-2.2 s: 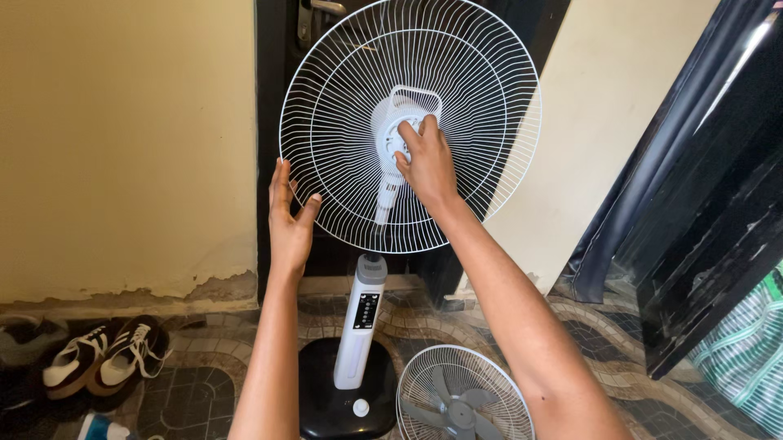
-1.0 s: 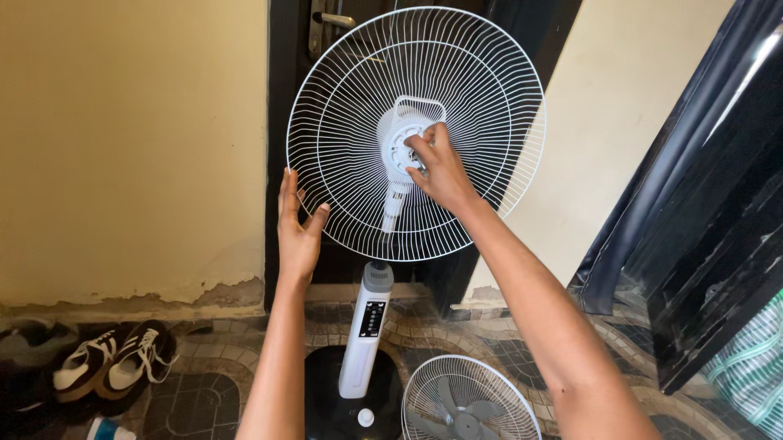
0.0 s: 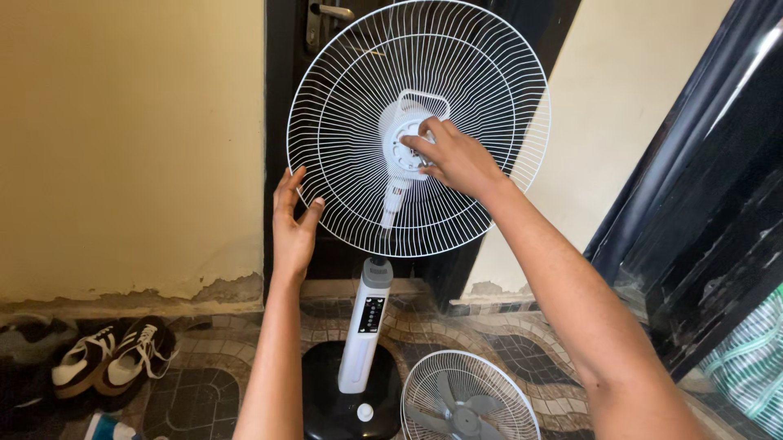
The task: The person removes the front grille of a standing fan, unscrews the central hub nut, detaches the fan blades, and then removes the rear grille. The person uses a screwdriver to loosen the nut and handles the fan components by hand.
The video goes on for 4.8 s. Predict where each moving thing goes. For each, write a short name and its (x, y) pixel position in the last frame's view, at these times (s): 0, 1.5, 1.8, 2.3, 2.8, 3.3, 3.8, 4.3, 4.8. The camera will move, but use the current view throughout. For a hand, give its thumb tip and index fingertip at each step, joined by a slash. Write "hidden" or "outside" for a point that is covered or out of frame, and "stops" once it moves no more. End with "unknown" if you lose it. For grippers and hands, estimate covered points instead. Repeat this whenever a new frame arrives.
left hand: (321, 199)/(301, 165) (315, 212)/(298, 177) (312, 217)/(300, 175) (316, 217)/(304, 177) (315, 217)/(305, 177) (316, 218)/(304, 181) (318, 216)/(307, 180) (321, 218)/(307, 182) (318, 225)/(307, 183)
right hand: (422, 173)/(406, 136) (404, 167)/(403, 138) (408, 173)/(404, 145) (411, 174)/(405, 150) (422, 172)/(397, 158) (416, 174)/(404, 148) (402, 167)/(417, 145) (399, 151)/(426, 150) (397, 162)/(429, 145)

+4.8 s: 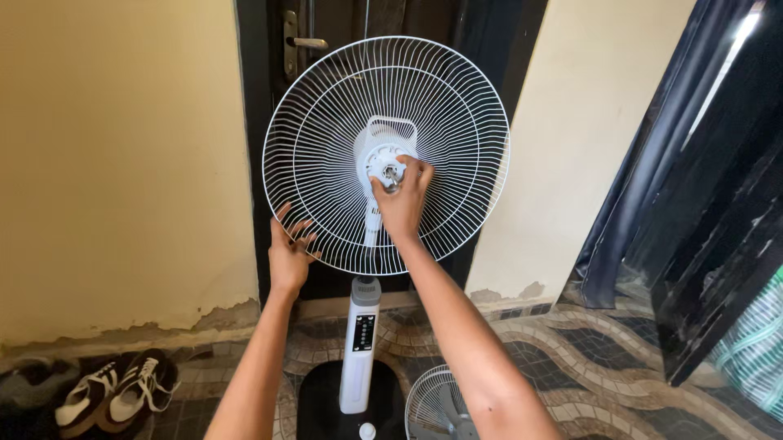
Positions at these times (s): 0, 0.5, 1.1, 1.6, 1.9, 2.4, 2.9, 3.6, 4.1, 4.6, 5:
left hand: (301, 247)/(288, 207) (303, 247)/(286, 207) (300, 246)/(280, 211) (312, 255)/(286, 224) (309, 254)/(282, 222) (308, 251)/(284, 223) stops
right hand: (373, 179)/(401, 161) (372, 169)/(400, 164) (370, 171)/(400, 159) (375, 180)/(379, 152) (384, 191)/(376, 162) (398, 183)/(369, 164) (366, 179)/(399, 159) (380, 188)/(375, 163) stops

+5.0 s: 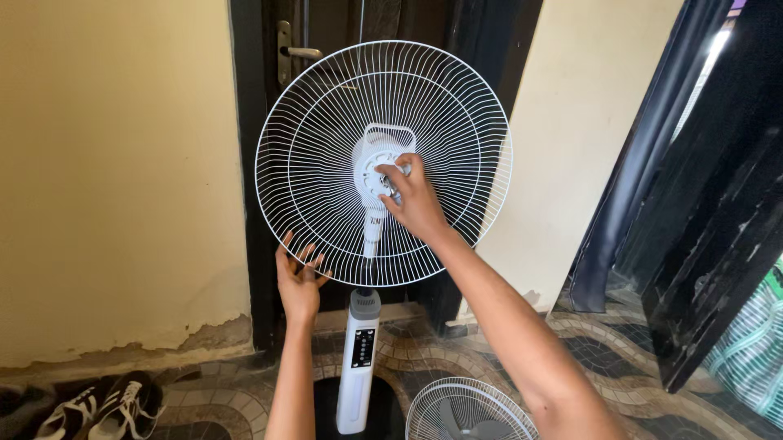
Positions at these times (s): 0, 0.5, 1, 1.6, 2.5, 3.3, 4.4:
left hand: (309, 264)/(288, 236) (311, 264)/(290, 234) (311, 264)/(289, 235) (354, 231)/(331, 206) (409, 185)/(372, 176) (403, 170)/(374, 164) (402, 173)/(375, 166)
right hand: (382, 198)/(380, 169) (389, 199)/(382, 172) (389, 197)/(377, 167) (428, 215)/(430, 192) (470, 230)/(468, 222) (466, 234)/(462, 225) (466, 236)/(461, 228)

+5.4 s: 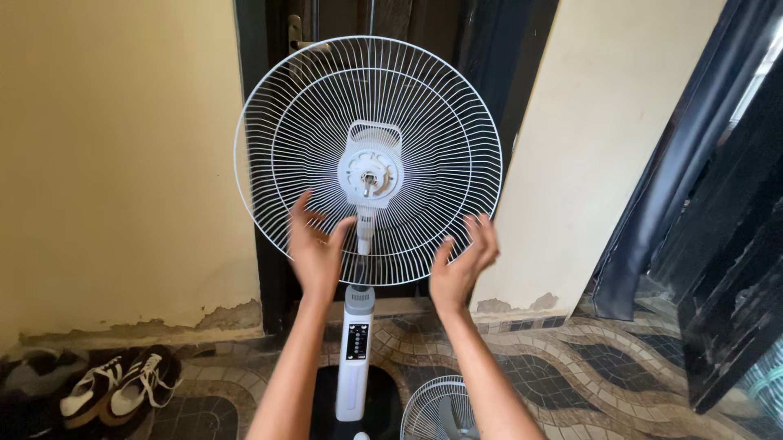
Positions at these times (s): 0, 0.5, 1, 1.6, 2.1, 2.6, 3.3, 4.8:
left hand: (351, 223)/(307, 196) (289, 258)/(265, 241) (291, 262)/(275, 240) (289, 262)/(275, 234) stops
right hand: (451, 236)/(473, 217) (363, 201)/(387, 165) (355, 183)/(382, 161) (374, 197)/(365, 170) (380, 198)/(364, 171) (376, 200)/(371, 165) (376, 200)/(365, 169) (366, 174)/(376, 165)

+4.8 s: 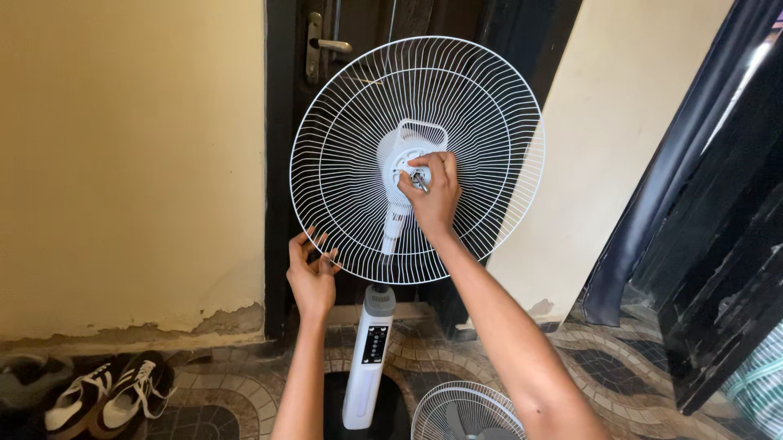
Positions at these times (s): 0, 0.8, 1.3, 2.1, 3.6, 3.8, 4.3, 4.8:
white standing fan with rear wire grille: (394, 225) (398, 227) (396, 230) (397, 228) (395, 227) (396, 226) (397, 232) (391, 241)
left hand: (324, 257)/(312, 231) (325, 260)/(313, 234) (328, 259)/(315, 236) (330, 262)/(318, 238) (330, 259)/(314, 235) (328, 251)/(309, 234) (350, 282)/(338, 250) (396, 323)/(379, 289)
right hand: (405, 173)/(416, 165) (410, 196)/(413, 170) (407, 189)/(423, 170) (408, 177)/(435, 170) (403, 171)/(425, 162) (405, 185)/(426, 164) (400, 196)/(421, 167) (406, 202)/(423, 172)

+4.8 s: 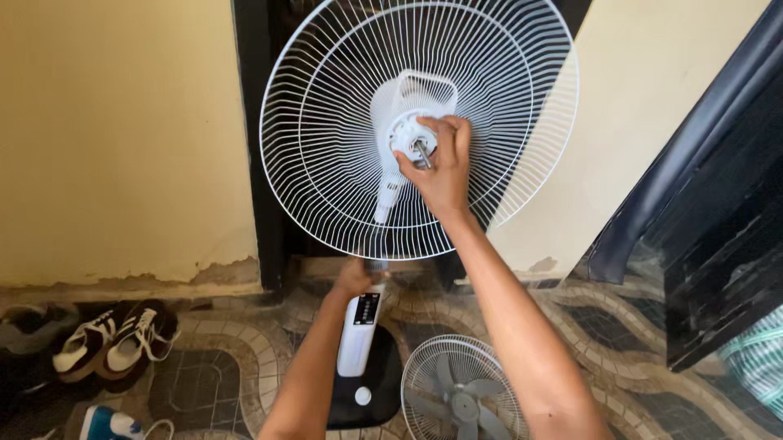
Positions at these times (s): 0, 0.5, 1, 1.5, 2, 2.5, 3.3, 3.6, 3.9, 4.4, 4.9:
left hand: (390, 283)/(373, 246) (382, 284)/(359, 245) (281, 116)/(266, 88) (257, 90)/(270, 65) (257, 91)/(268, 68) stops
right hand: (398, 157)/(420, 121) (402, 157)/(424, 120) (396, 150)/(429, 114) (402, 158)/(405, 122) (403, 155)/(413, 123) (438, 155)/(397, 152) (394, 151)/(417, 119) (427, 161)/(407, 132) (414, 164)/(419, 116) (411, 163)/(405, 131) (409, 157)/(404, 121)

